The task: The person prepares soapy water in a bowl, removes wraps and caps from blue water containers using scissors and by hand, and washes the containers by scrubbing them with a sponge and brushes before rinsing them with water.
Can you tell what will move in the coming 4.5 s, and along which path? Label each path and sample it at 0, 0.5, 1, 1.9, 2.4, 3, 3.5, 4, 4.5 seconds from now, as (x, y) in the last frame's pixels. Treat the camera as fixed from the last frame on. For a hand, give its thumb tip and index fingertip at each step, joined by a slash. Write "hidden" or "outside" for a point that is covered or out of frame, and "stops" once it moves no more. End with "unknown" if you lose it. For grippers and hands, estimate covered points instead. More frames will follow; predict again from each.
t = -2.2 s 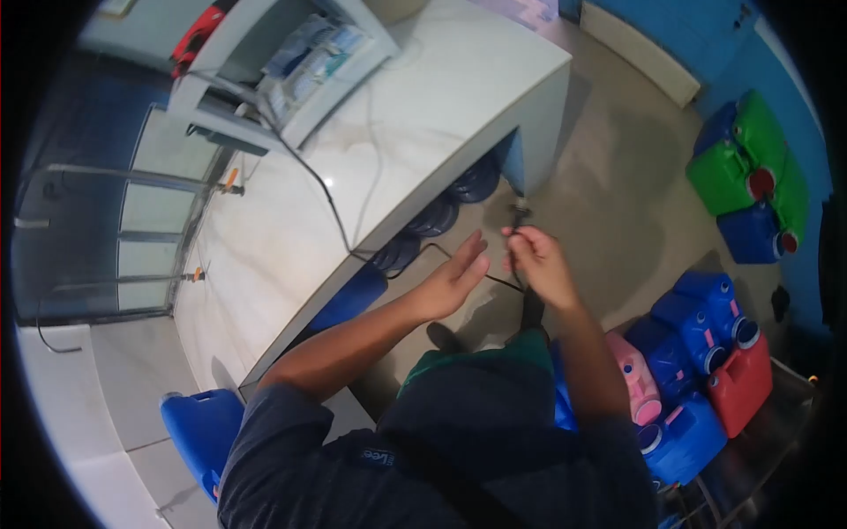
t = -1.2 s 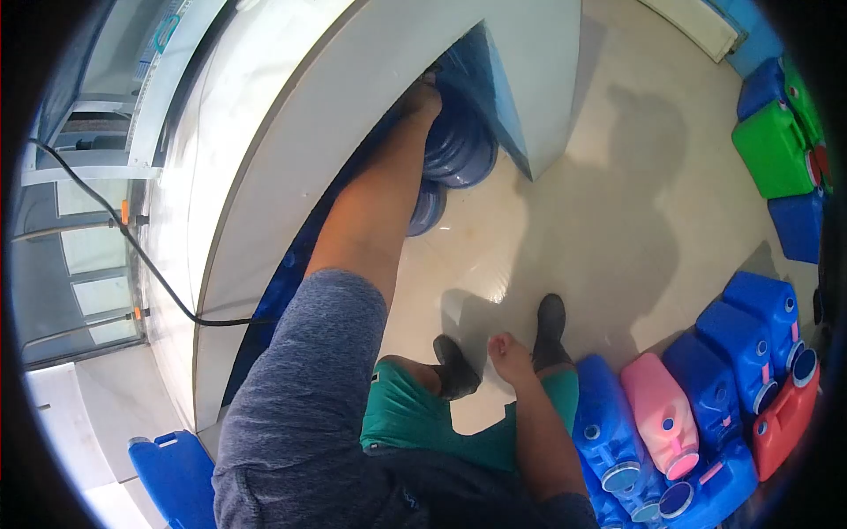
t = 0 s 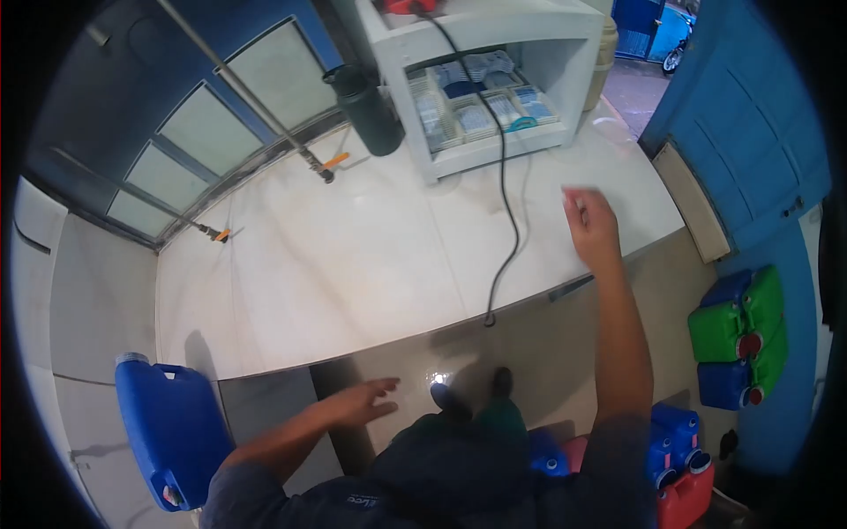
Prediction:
blue water container with spigot: (172, 426) (172, 426) (174, 434) (177, 448) (177, 443) stops
blue-handled scissors: (521, 124) (521, 124) (421, 195) (263, 330) (139, 436) (138, 442) (142, 448) (146, 447) (167, 433)
left hand: (399, 409)/(396, 383) (196, 425)/(182, 405) unknown
right hand: (571, 202)/(570, 192) (541, 112)/(536, 105) unknown

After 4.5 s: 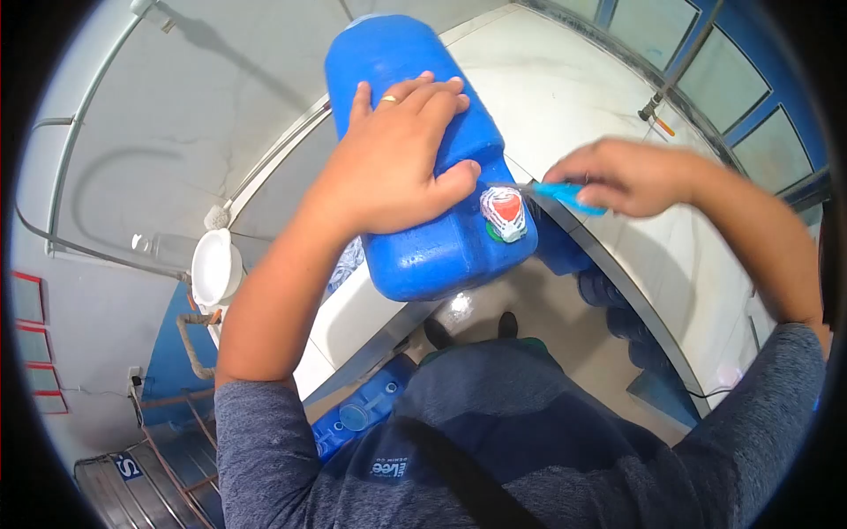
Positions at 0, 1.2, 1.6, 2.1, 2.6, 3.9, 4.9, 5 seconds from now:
blue-handled scissors: (553, 193) (421, 8) (424, 6) (422, 9) (422, 8) (419, 14) (408, 3) (389, 8)
printed plastic seal wrap: (503, 212) (338, 220) (340, 223) (341, 223) (340, 224) (337, 212) (247, 121) hidden
left hand: (464, 166)/(448, 97) (347, 207)/(347, 197) (339, 199)/(342, 200) (339, 194)/(344, 187) (341, 193)/(339, 187) (328, 230)/(318, 229) (269, 149)/(235, 140) (278, 114)/(228, 97)
right hand: (588, 206)/(558, 194) (420, 19)/outside (422, 23)/outside (423, 25)/outside (426, 24)/outside (421, 27)/(433, 6) (420, 12)/outside (411, 16)/outside

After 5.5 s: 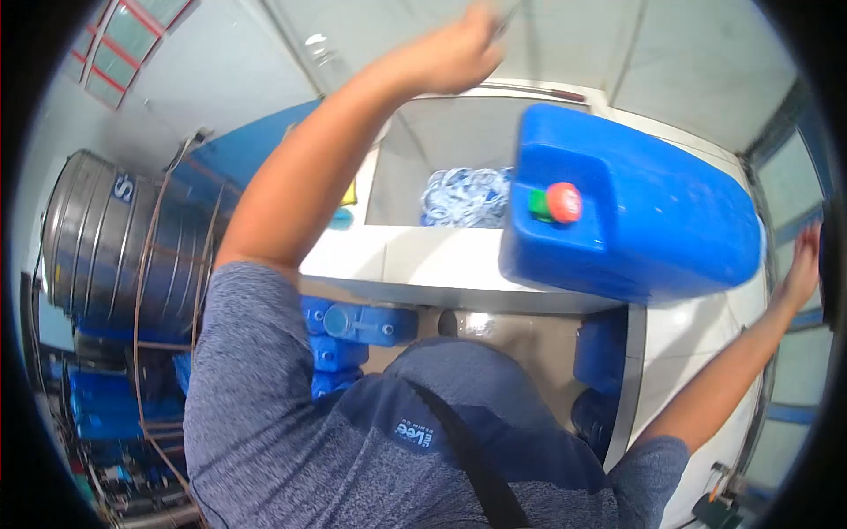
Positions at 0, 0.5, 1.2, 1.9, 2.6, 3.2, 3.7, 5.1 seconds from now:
blue water container with spigot: (629, 209) (629, 225) (601, 199) (587, 185) (560, 173) (492, 149) (460, 157) (572, 189)
blue-handled scissors: (500, 24) (387, 111) (324, 178) stops
white and orange toothbrush: (307, 240) (307, 240) (304, 233) (301, 226) (306, 236) (306, 236) (296, 257) (809, 243)
left hand: (499, 55)/(497, 35) (325, 188)/(331, 176) (325, 231)/(322, 208) (294, 257)/(294, 250) (392, 219)/(385, 182) (442, 206)/(443, 193) (450, 225)/(444, 205) (448, 169)/(461, 126)
right hand: (798, 230)/(802, 214) (677, 289)/(694, 287) (666, 268)/(685, 265) (666, 265)/(684, 261) (635, 283)/(656, 273) (433, 245)/(407, 222) (298, 237)/(300, 237) (784, 245)/(788, 240)

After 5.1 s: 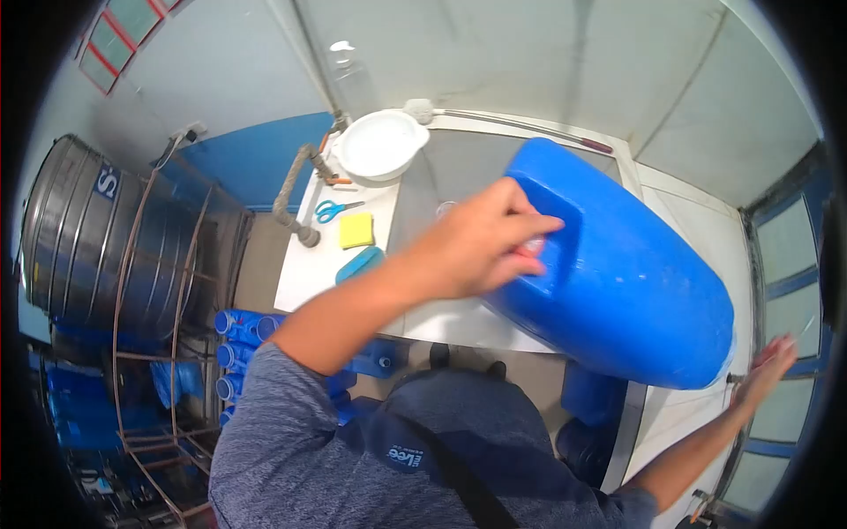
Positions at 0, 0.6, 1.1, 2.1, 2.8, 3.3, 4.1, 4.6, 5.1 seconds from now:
blue water container with spigot: (615, 271) (482, 269) (488, 238) (628, 291) (617, 292) (627, 256) (582, 224) (571, 210) (551, 210)
white and orange toothbrush: (802, 333) (377, 131) (352, 95) (655, 230) (654, 233) (698, 355) (675, 306) (654, 275) (637, 246)
left hand: (532, 271)/(558, 229) (557, 306)/(567, 257) (570, 273)/(579, 235) (584, 310)/(572, 216) (574, 306)/(568, 197) (559, 194)/(555, 139) (341, 121)/(326, 144) (425, 91)/(420, 88) (504, 102)/(506, 119)
right hand: (782, 336)/(785, 327) (392, 120)/(394, 120) (374, 83)/(377, 82) (605, 245)/(624, 241) (611, 242)/(629, 237) (737, 332)/(735, 330) (640, 300)/(654, 290) (626, 270)/(640, 261) (614, 244)/(618, 244)

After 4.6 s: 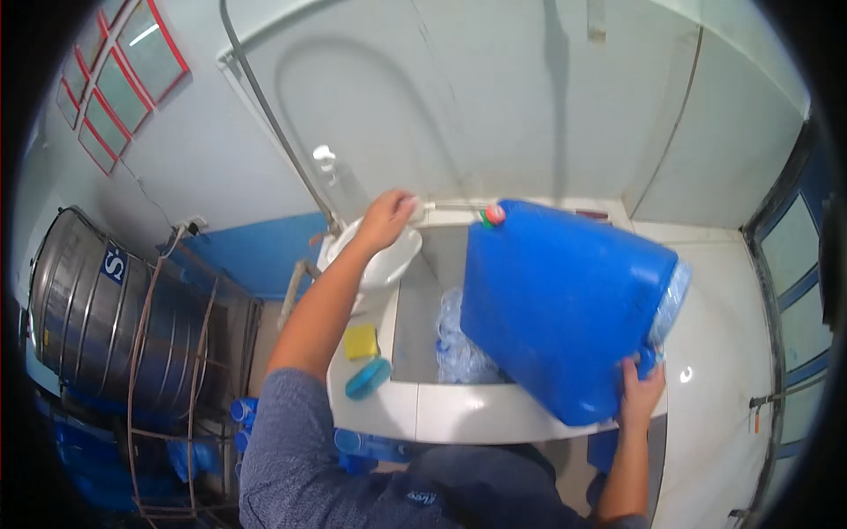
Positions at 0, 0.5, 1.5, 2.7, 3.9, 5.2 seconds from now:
blue water container with spigot: (569, 307) (550, 304) (581, 308) (523, 298) (509, 321) (502, 315)
white and orange toothbrush: (658, 354) (639, 329) (669, 331) (536, 245) (361, 328) (307, 371)
round blue screw cap: (671, 302) (671, 302) (671, 302) (671, 302) (671, 302) (453, 298)
left hand: (410, 200)/(406, 194) (492, 193)/(497, 208) outside (506, 243)/(496, 231) (343, 347)/(335, 351) (467, 328)/(456, 277)
right hand: (628, 358)/(642, 343) (614, 332)/(619, 331) (650, 335)/(651, 331) (508, 246)/(519, 244) (480, 323)/(501, 304) (486, 310)/(495, 297)

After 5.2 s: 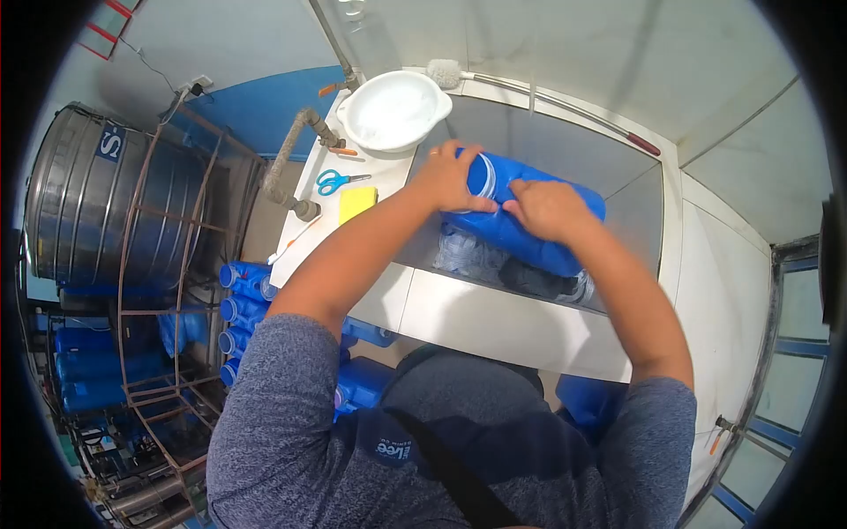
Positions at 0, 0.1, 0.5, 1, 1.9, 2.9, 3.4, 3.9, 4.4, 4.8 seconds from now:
blue water container with spigot: (529, 214) (531, 213) (531, 225) (534, 224) (523, 220) (506, 191) (478, 209) (535, 214) (587, 211) (582, 204)
yellow sponge: (357, 202) (357, 202) (357, 202) (357, 202) (357, 202) (344, 210) (393, 89) (474, 127) (643, 179) (622, 179)
round blue screw cap: (476, 179) (469, 177) (472, 205) (449, 229) (426, 284) (426, 284) (426, 284) hidden hidden hidden
clear plastic inner lid: hidden hidden hidden (470, 195) (401, 280) (395, 267) (395, 267) (395, 267) (395, 267) hidden
left hand: (485, 217)/(485, 157) (480, 214)/(452, 173) (468, 235)/(480, 171) (464, 268)/(430, 193) (418, 316)/(411, 300) (546, 225)/(496, 184) (538, 218)/(538, 192) (555, 211)/(544, 182) (604, 211)/(587, 184) (595, 209)/(580, 181)
right hand: (513, 204)/(525, 192) (510, 204)/(524, 193) (508, 227)/(518, 207) (518, 225)/(527, 204) (518, 219)/(524, 195) (352, 217)/(345, 197) (377, 91)/(381, 90) (467, 141)/(472, 115) (632, 183)/(639, 177) (623, 193)/(631, 184)

